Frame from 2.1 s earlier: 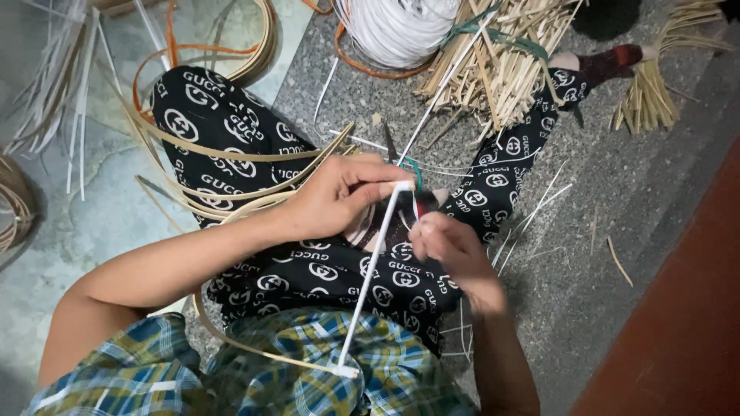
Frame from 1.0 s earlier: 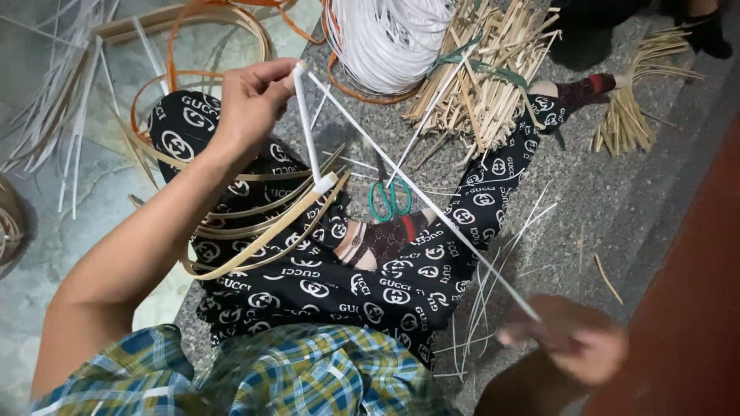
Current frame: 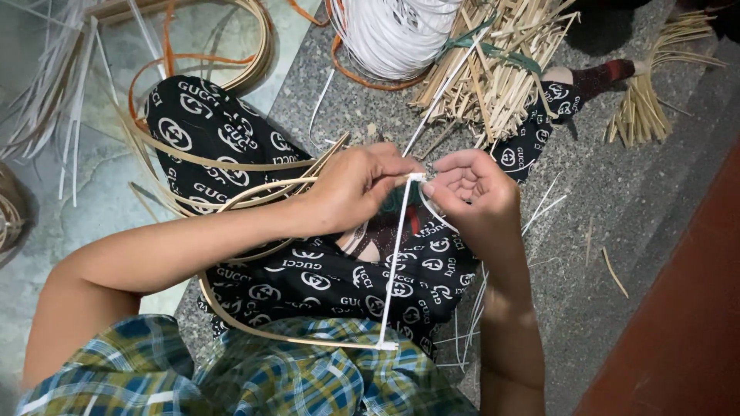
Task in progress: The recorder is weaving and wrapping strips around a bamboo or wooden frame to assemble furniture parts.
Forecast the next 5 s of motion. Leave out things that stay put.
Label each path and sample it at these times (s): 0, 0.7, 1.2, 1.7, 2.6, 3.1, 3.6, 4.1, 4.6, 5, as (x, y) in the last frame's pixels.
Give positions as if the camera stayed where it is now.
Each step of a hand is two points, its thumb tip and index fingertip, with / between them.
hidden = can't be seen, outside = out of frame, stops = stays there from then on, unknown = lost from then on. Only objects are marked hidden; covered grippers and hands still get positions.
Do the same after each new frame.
curved bamboo frame with white-wrapped crossbar: (394, 261) (390, 273) (392, 264) (390, 267) (363, 221) (376, 230) (408, 266) (384, 238) outside outside
white binding strip: (437, 217) (436, 226) (442, 225) (426, 242) (386, 129) (395, 168) (405, 231) (440, 115) (467, 113) (377, 105)
left hand: (396, 180)/(420, 172) (402, 193)/(420, 187) (399, 190)/(423, 182) (403, 193)/(415, 191) (404, 172)/(423, 165) (393, 203)/(396, 217) (399, 268)/(418, 269) (391, 162)/(392, 167) outside/(432, 0) outside
right hand: (429, 185)/(441, 165) (422, 199)/(435, 188) (430, 198)/(442, 187) (417, 190)/(414, 179) (444, 213)/(434, 217) (409, 192)/(404, 179) (381, 132)/(387, 138) (613, 8)/outside (537, 172)/(522, 191) (407, 205)/(405, 201)

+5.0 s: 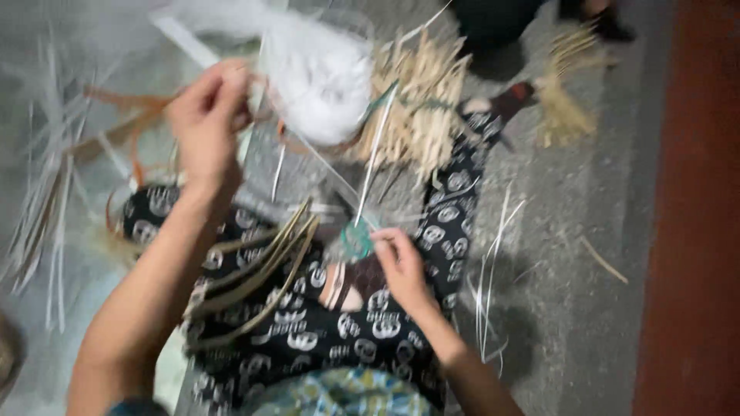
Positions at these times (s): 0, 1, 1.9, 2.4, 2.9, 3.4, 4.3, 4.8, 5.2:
curved bamboo frame with white-wrapped crossbar: (191, 44) (311, 48) (291, 62) outside hidden hidden hidden hidden hidden
teal-handled scissors: (355, 233) (366, 240) (364, 234) (362, 218) (346, 213) (349, 210) (363, 216) stops
long curved bamboo strip: hidden hidden hidden hidden hidden (171, 243) (272, 142) (271, 125) (259, 141)
white binding strip: (324, 164) (362, 167) hidden hidden hidden hidden hidden hidden hidden
left hand: (240, 76)/(249, 66) (321, 158)/(328, 134) (301, 170)/(315, 152) outside unknown
right hand: (382, 242)/(380, 239) (366, 246)/(346, 237) (357, 238)/(349, 238) (369, 224)/(375, 214) (360, 223)/(366, 210) (362, 223)/(363, 209) (447, 176)/(446, 168) (390, 157)/(392, 142) (415, 149)/(428, 130)

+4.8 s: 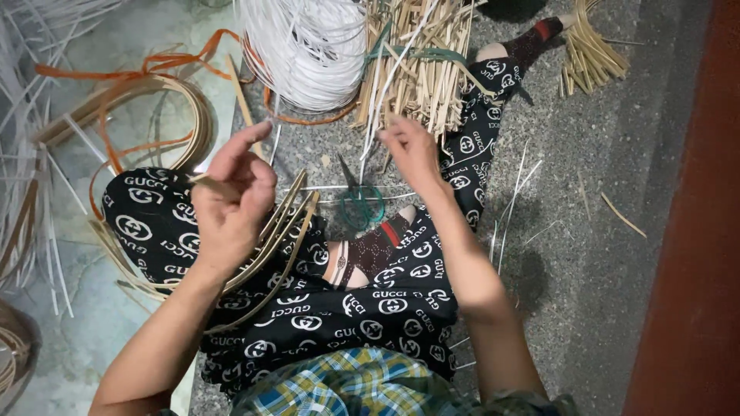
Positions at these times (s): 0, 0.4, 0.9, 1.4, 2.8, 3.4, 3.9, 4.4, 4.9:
long curved bamboo strip: (245, 116) (230, 138) (211, 152) (231, 159) (223, 182) (209, 192) (208, 197) (215, 199) (218, 201)
short flat bamboo stick: hidden hidden hidden hidden (420, 154) (412, 159) (322, 131) (312, 129) (306, 132)
left hand: (265, 184)/(262, 130) (266, 208)/(281, 160) (276, 207)/(287, 167) (297, 215)/(305, 169) (316, 211)/(327, 176) (335, 208)/(339, 185) (331, 217)/(340, 190) (330, 223)/(339, 198) (333, 226)/(340, 203)
right hand: (389, 133)/(391, 116) (417, 122)/(430, 100) (422, 147)/(437, 111) (419, 127)/(425, 116) (431, 152)/(428, 146) (426, 162)/(429, 151) (378, 200)/(380, 169) (367, 212)/(378, 172) (366, 209)/(377, 173)

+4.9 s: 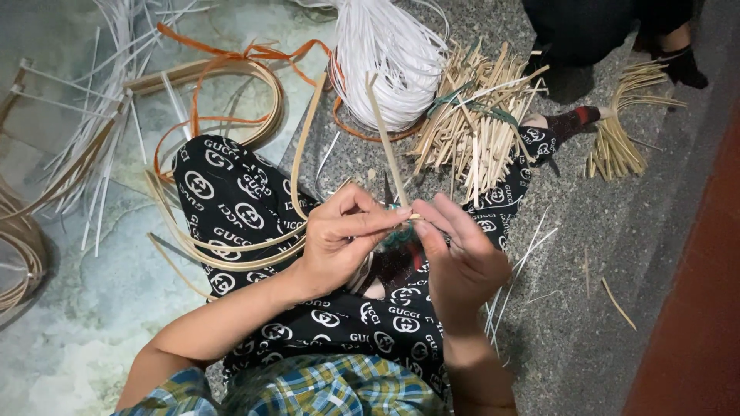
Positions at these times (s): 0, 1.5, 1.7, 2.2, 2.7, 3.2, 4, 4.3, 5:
long curved bamboo strip: (294, 185) (270, 168) (263, 165) (271, 171) (221, 165) (231, 139) (266, 48) (196, 55) (267, 171)
short flat bamboo stick: (387, 144) (380, 134) (381, 132) (376, 235) (355, 205) (351, 186) (341, 145) (206, 156) (319, 229)
long white binding strip: hidden hidden hidden hidden hidden (408, 103) (379, 189) (386, 217) (422, 260)
left hand: (385, 232)/(403, 213) (377, 235)/(405, 223) (377, 231)/(400, 211) (372, 241)/(377, 231) (345, 209)/(350, 203) (345, 186)/(362, 175) (308, 137)/(311, 125) (195, 94)/(200, 79) (406, 249)/(417, 242)
right hand: (422, 224)/(441, 195) (425, 228)/(438, 208) (420, 228)/(426, 217) (404, 245)/(416, 253) (409, 96)/(411, 87) (401, 104)/(398, 107) (425, 237)/(421, 236) unknown

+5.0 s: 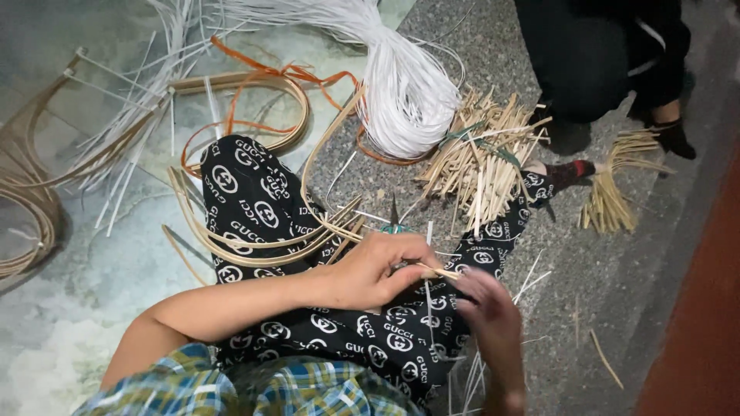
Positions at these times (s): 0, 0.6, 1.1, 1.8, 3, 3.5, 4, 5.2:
long curved bamboo strip: (304, 185) (281, 177) (286, 182) (281, 185) (264, 180) (264, 182) (268, 178) (242, 156)
short flat bamboo stick: (343, 245) (326, 219) (325, 222) (324, 225) (312, 225) (307, 228) (319, 230) (326, 211)
long white binding strip: (429, 289) (432, 244) (425, 239) (428, 247) (413, 236) (397, 241) (395, 272) (411, 279)
left hand: (424, 274)/(435, 269) (393, 229)/(408, 220) (392, 238)/(402, 227) (393, 242)/(403, 229) (390, 267)/(390, 256) (384, 259)/(378, 256) (394, 255)/(402, 242) (400, 263)/(418, 243)
right hand: (465, 303)/(473, 281) (460, 259)/(452, 252) (422, 241)/(426, 235) (411, 245)/(414, 236) (405, 236)/(407, 230) (400, 227)/(411, 229) (385, 289)/(390, 293) (402, 303)/(390, 315)

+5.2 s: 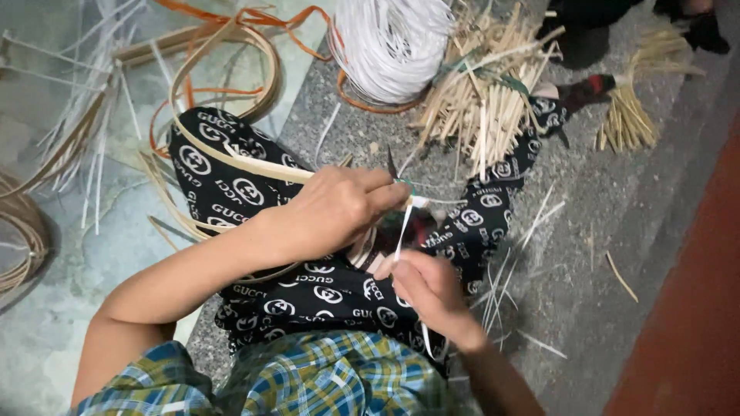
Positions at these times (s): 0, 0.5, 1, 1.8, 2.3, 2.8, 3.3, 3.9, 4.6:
long curved bamboo strip: (179, 121) (219, 125) (236, 146) (233, 135) outside (394, 125) (389, 130) (375, 115) (387, 106)
short flat bamboo stick: (295, 173) (302, 170) (316, 200) (432, 265) outside (499, 107) (514, 144) (484, 164) (538, 178)
long white binding strip: (402, 237) (430, 293) (428, 245) (434, 234) (485, 183) (386, 164) (409, 185) (504, 138) (412, 170)
left hand: (385, 222)/(403, 198) (412, 236)/(412, 215) (425, 258)/(421, 229) (320, 271)/(348, 244) (195, 41)/(199, 41) (375, 164)/(387, 150) (392, 192)/(401, 176) (381, 179)/(387, 162) (396, 192)/(407, 171)
right hand: (398, 261)/(386, 273) (421, 219)/(406, 224) (342, 212)/(337, 193) (509, 241)/(501, 231) (730, 347)/(729, 339) (425, 176)/(434, 149) (417, 184)/(420, 175) (600, 130)/(594, 122) (423, 157)/(428, 151)

